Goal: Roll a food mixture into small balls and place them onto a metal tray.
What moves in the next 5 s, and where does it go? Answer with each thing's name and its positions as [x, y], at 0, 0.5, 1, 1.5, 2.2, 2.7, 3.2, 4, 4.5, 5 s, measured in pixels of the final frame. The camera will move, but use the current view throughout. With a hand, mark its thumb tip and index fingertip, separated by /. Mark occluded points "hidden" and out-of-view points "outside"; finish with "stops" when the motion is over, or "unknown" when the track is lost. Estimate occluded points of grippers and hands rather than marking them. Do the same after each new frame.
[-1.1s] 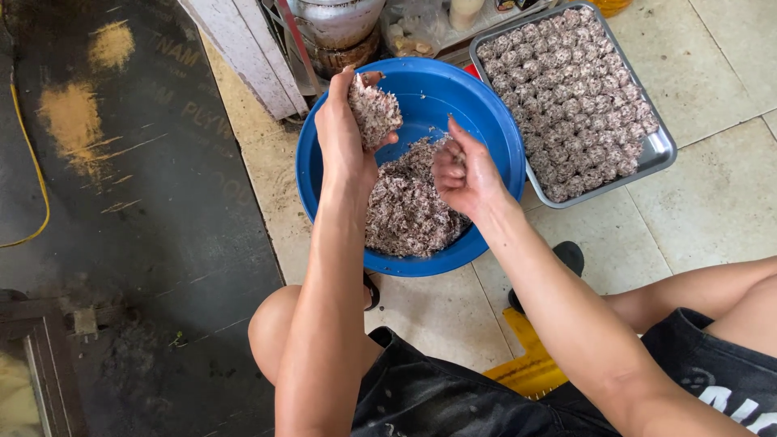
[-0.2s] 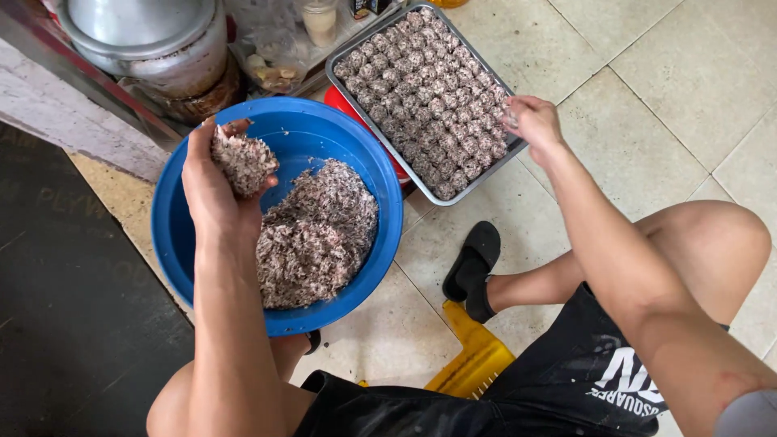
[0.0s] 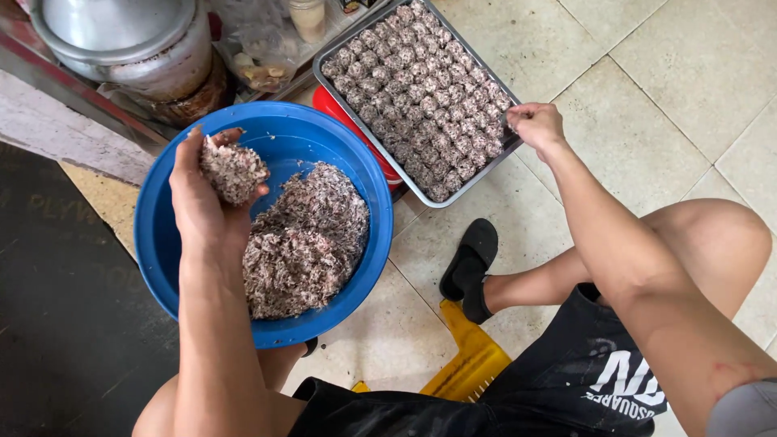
large lump of speckled food mixture: [233, 171] [209, 168] hidden hidden hidden [207, 193] [212, 190] [207, 192] [209, 188] [205, 154]
small speckled food ball: hidden hidden hidden hidden [235, 162] [311, 174] [323, 186] [315, 178] [344, 179] [468, 125]
left hand: [189, 129]/[233, 133] [148, 124]/[216, 127] [187, 156]/[253, 169] [157, 166]/[193, 154] [157, 162]/[192, 152] [82, 158]/[207, 155] [88, 159]/[204, 145] [69, 161]/[201, 142] [82, 153]/[204, 136] [143, 151]/[189, 121]
right hand: [511, 118]/[510, 113] [485, 89]/[479, 78] [211, 179]/[231, 178] [200, 162]/[236, 177] [204, 170]/[211, 165] [293, 143]/[301, 158] [315, 132]/[329, 170] [320, 141]/[307, 160] [335, 131]/[333, 159] [465, 86]/[468, 113]

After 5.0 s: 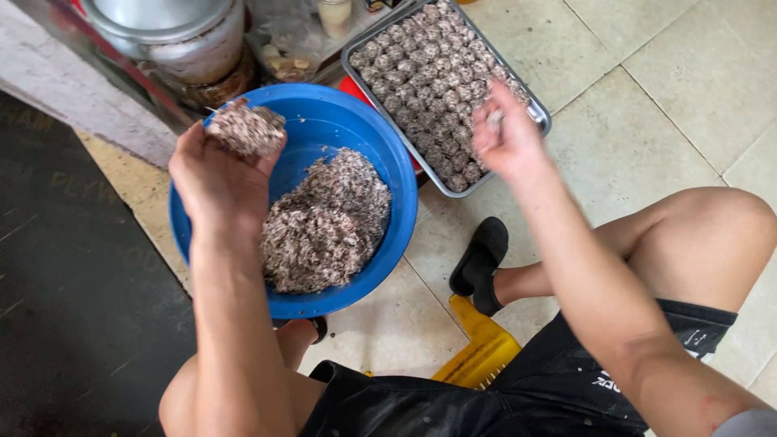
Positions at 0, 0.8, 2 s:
large lump of speckled food mixture: [246, 130] [255, 141] [281, 168]
small speckled food ball: [494, 120] [531, 118] hidden
left hand: [190, 123]/[234, 97] [226, 114]/[257, 104] [225, 127]/[280, 166]
right hand: [493, 81]/[494, 108] [536, 114]/[539, 105] [239, 145]/[257, 148]

